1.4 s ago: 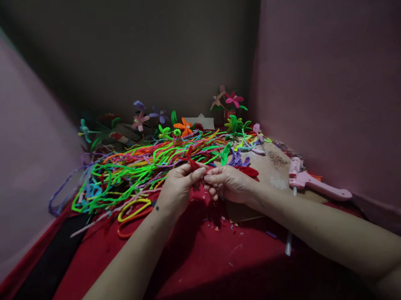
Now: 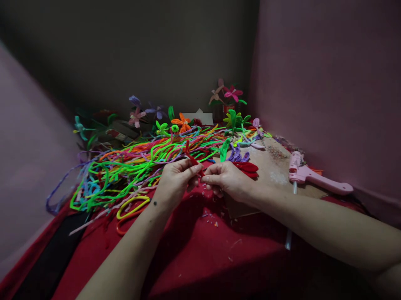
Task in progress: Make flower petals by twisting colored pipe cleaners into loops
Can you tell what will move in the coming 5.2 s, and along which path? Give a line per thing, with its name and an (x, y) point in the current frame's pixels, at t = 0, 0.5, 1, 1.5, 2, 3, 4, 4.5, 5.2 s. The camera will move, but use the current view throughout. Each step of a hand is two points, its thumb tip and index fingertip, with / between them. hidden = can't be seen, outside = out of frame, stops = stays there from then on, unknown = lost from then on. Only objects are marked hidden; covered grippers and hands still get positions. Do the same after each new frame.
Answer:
red pipe cleaner: (195, 162) (197, 162) (193, 160) (198, 162) (199, 160) (209, 164) (202, 174) (203, 163) (204, 167)
left hand: (203, 167)/(199, 176) (202, 165)/(200, 168) (201, 163)/(197, 163) (205, 168)/(197, 170) (204, 166)/(203, 169) (203, 172)/(205, 172) (201, 181)/(199, 188) (195, 166)/(194, 162) (208, 173)/(203, 178)
right hand: (201, 180)/(206, 184) (201, 179)/(207, 183) (201, 176)/(204, 182) (204, 173)/(203, 178) (204, 171)/(204, 177) (207, 176)/(210, 178) (208, 181)/(208, 187) (210, 169)/(208, 174) (209, 173)/(207, 180)

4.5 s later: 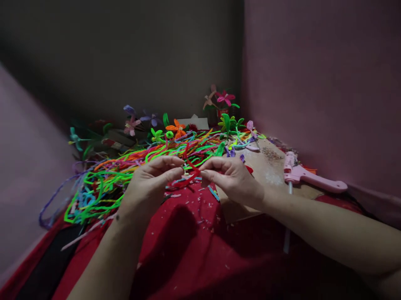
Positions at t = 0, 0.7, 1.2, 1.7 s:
red pipe cleaner: (194, 168) (196, 172) (193, 177) (198, 188)
left hand: (186, 172)/(185, 168) (200, 178)/(195, 184) (193, 176)/(188, 183) (197, 184)/(191, 195)

